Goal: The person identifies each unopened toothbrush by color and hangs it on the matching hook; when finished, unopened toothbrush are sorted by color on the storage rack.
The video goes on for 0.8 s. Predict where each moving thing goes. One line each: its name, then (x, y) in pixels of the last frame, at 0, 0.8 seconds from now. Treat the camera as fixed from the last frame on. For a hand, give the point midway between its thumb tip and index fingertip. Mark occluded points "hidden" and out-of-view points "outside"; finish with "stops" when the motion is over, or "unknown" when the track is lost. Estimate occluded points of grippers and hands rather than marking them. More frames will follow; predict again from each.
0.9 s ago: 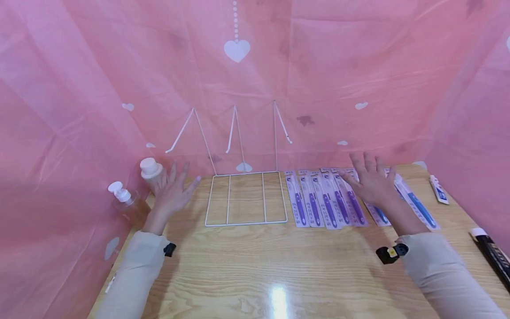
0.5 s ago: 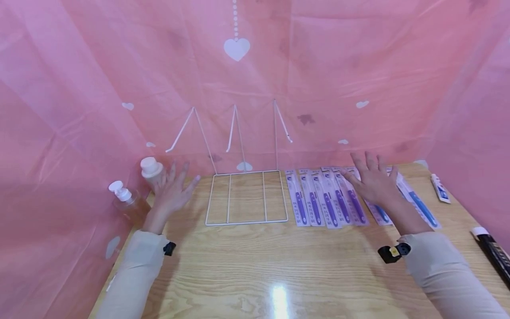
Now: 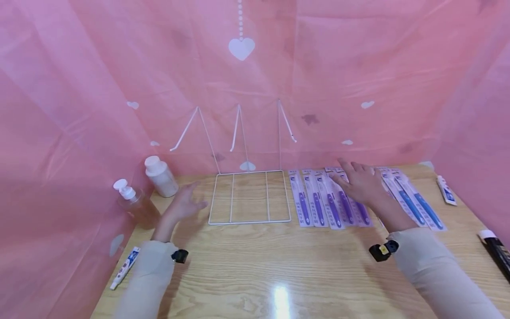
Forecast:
left hand: (211, 191) (219, 215)
right hand: (343, 165) (318, 167)

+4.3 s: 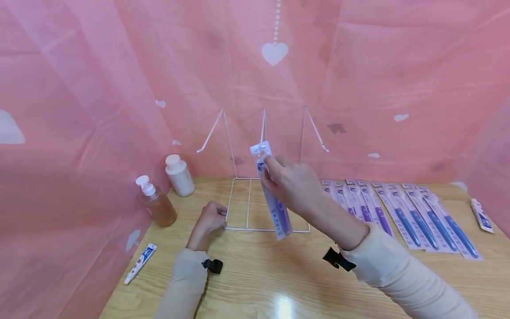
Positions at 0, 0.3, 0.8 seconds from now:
packaged purple toothbrush: hidden (270, 188) (264, 170)

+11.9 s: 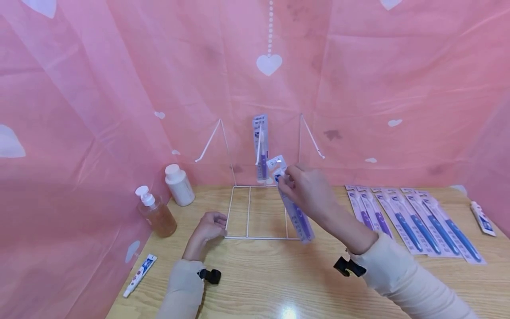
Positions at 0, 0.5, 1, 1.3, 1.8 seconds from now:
packaged purple toothbrush: (292, 201) (278, 200) (273, 197) (271, 195) (267, 174)
right hand: (292, 182) (280, 182) (274, 178) (272, 175) (272, 159)

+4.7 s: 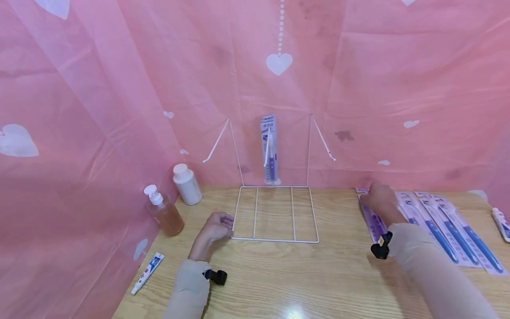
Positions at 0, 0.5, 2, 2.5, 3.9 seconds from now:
packaged purple toothbrush: (372, 219) (367, 222) (303, 200) (287, 197) (270, 168)
right hand: (376, 199) (371, 198) (307, 178) (288, 176) (279, 154)

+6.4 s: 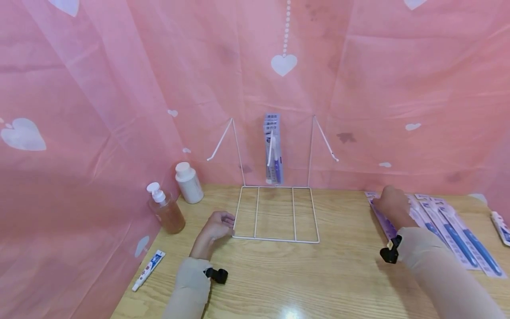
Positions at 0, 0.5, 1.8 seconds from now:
packaged purple toothbrush: (386, 222) (386, 223) (320, 204)
right hand: (389, 203) (389, 199) (320, 178)

